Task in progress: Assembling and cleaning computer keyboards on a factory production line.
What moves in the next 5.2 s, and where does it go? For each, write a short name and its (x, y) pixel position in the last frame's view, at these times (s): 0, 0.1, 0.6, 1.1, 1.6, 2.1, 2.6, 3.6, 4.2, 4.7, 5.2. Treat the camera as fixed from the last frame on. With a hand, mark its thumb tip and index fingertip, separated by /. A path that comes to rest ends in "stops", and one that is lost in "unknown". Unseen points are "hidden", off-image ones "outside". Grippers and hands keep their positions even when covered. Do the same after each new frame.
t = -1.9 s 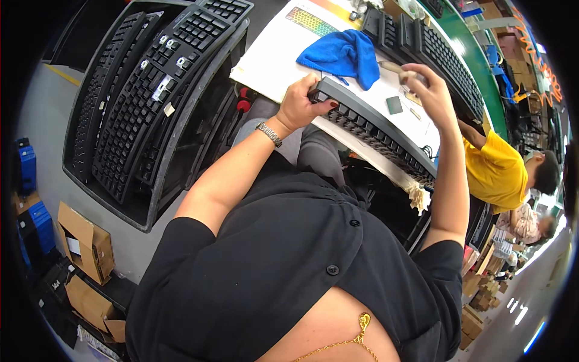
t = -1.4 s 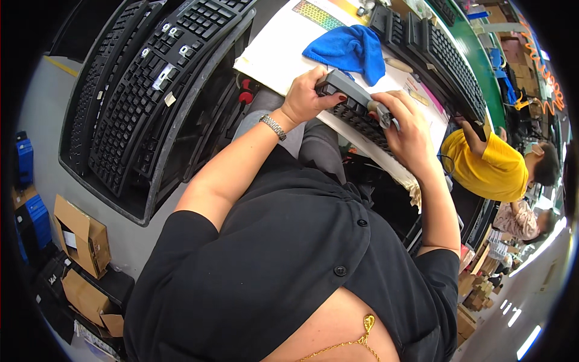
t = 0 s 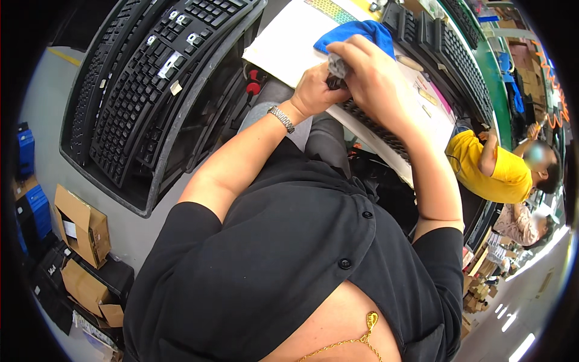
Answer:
black keyboard: (375, 122) (380, 114) (382, 125) (378, 124) (385, 123) (387, 120) (389, 120) (388, 122) (382, 117) stops
small gray cleaning wad: (337, 66) (355, 46) (385, 82) (407, 115) (409, 118) (409, 114) (413, 119) hidden hidden hidden hidden
gray-green square pad: (412, 96) (412, 96) (412, 96) (412, 96) hidden hidden hidden (406, 100) (395, 103) (396, 99) (396, 98)
left hand: (356, 96)/(338, 77) (353, 97)/(336, 79) (347, 106)/(332, 85) (347, 108)/(331, 86) (351, 104)/(335, 81) (355, 100)/(336, 81) (358, 97)/(337, 80) (348, 95)/(337, 81) (351, 94)/(339, 77) (355, 98)/(332, 82) (356, 99)/(332, 82)
right hand: (344, 73)/(331, 51) (353, 61)/(345, 43) (406, 114)/(405, 114) (382, 118)/(390, 123) (384, 110)/(391, 118) (382, 101)/(395, 115) (390, 96)/(397, 110) (410, 98)/(419, 90) (389, 114)/(395, 89) (387, 107)/(392, 90) (385, 102)/(391, 86)

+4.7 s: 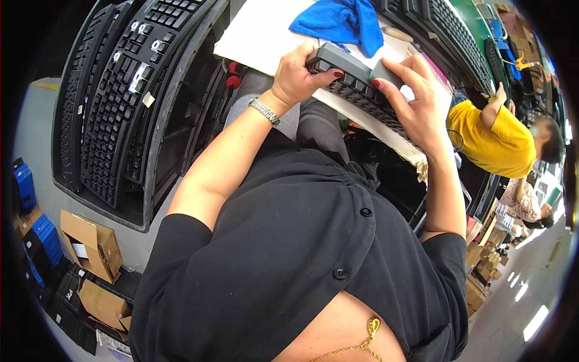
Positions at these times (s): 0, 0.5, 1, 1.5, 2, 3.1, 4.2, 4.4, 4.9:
black keyboard: (373, 92) (372, 92) (371, 91) (370, 90) (368, 91) (370, 91) (385, 103) stops
small gray cleaning wad: hidden hidden hidden hidden hidden hidden (411, 79) (413, 79) (416, 100)
gray-green square pad: (386, 74) (386, 72) (398, 75) (386, 77) (379, 69) (381, 71) (389, 54) stops
right hand: (377, 84)/(381, 65) (374, 79)/(379, 61) (391, 84)/(396, 66) (380, 87)/(382, 64) (373, 79)/(377, 60) (368, 77)/(373, 60) (413, 66)/(415, 61) (415, 76)/(415, 69) (408, 102)/(408, 87)

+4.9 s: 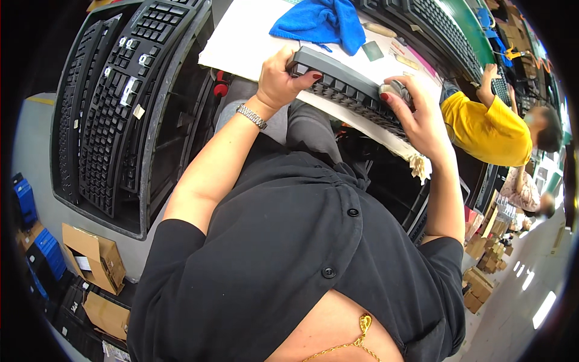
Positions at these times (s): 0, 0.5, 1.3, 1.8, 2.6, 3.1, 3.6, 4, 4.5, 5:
black keyboard: (369, 98) (363, 90) (361, 87) (382, 107) (366, 106) (365, 99) (381, 101) (388, 102) (384, 103) (385, 106)
small gray cleaning wad: (396, 91) (352, 64) (373, 74) (303, 37) (417, 95) (401, 77) stops
left hand: (325, 77)/(299, 64) (328, 75)/(300, 63) (328, 75)/(298, 63) (323, 72)/(303, 60) (313, 84)/(298, 69) (310, 74)/(297, 60) (307, 60)/(295, 42) (340, 57)/(302, 11) (319, 46)/(289, 15) (329, 88)/(342, 75)
right hand: (391, 95)/(390, 81) (341, 73)/(347, 61) (365, 77)/(370, 73) (296, 43)/(312, 46) (406, 97)/(411, 100) (424, 81)/(425, 79) (385, 87)/(390, 83) (385, 82)/(392, 79) (382, 94)/(393, 87) (381, 96)/(393, 89)

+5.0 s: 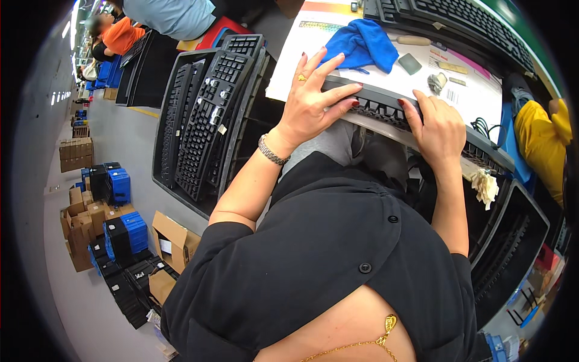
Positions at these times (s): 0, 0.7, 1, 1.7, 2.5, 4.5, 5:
left hand: (352, 104)/(358, 90) (365, 112)/(371, 93) (335, 103)/(335, 77) (347, 84)/(356, 83) (349, 85)/(356, 82) (341, 67)/(340, 73) (306, 48)/(317, 52)
right hand: (404, 103)/(419, 94) (404, 102)/(418, 94) (407, 103)/(418, 93) (407, 102)/(419, 92) (405, 101)/(419, 94) (406, 99)/(420, 92) (410, 86)/(422, 85)

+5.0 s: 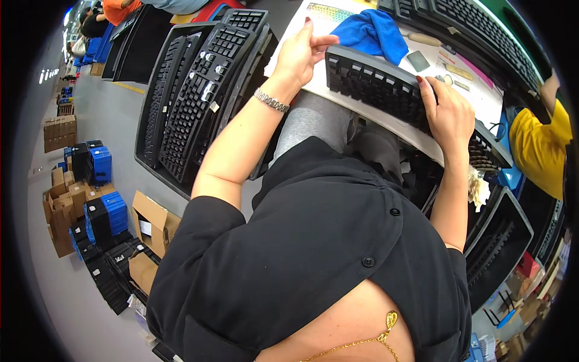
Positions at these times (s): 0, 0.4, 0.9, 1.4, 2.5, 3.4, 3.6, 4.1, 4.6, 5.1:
black keyboard: (421, 101) (419, 97) (426, 113) (431, 126) (429, 107) (425, 103) (423, 101) (422, 97) (420, 95) (415, 102)
left hand: (316, 29)/(327, 35) (304, 43)/(333, 45) (329, 55)/(346, 54) (314, 61)/(340, 59) (326, 29)/(332, 33) (316, 32)/(326, 38) (305, 42)/(315, 47) (307, 45)/(314, 52) (322, 45)/(326, 65) (315, 46)/(327, 72)
right hand: (421, 83)/(432, 83) (423, 82)/(431, 82) (418, 87)/(429, 88) (520, 187)/(519, 176) (512, 147)/(495, 143) (509, 137)/(500, 137) (505, 139)/(497, 137) (506, 174)/(503, 171) (522, 184)/(518, 185) (496, 146)/(488, 145)

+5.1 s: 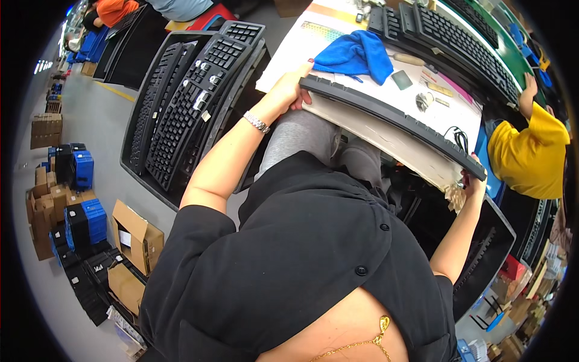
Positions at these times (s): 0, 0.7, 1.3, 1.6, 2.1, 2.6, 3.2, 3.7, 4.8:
black keyboard: (398, 119) (401, 115) (403, 110) (402, 110) (403, 95) (399, 96) (407, 100) (406, 98) (401, 103)
left hand: (307, 62)/(316, 88) (318, 69)/(322, 67) (296, 65)/(310, 59) (300, 64)/(317, 57) (294, 34)/(308, 50) (285, 42)/(299, 52) (291, 44)/(307, 47) (304, 46)/(317, 50) (276, 54)/(300, 53)
right hand: (475, 158)/(467, 158) (494, 165)/(483, 151) (492, 159)/(482, 147) (491, 153)/(483, 142) (489, 132)/(481, 128) (481, 135)/(475, 126) (487, 143)/(481, 135) (479, 142)/(473, 137) (490, 146)/(488, 137)

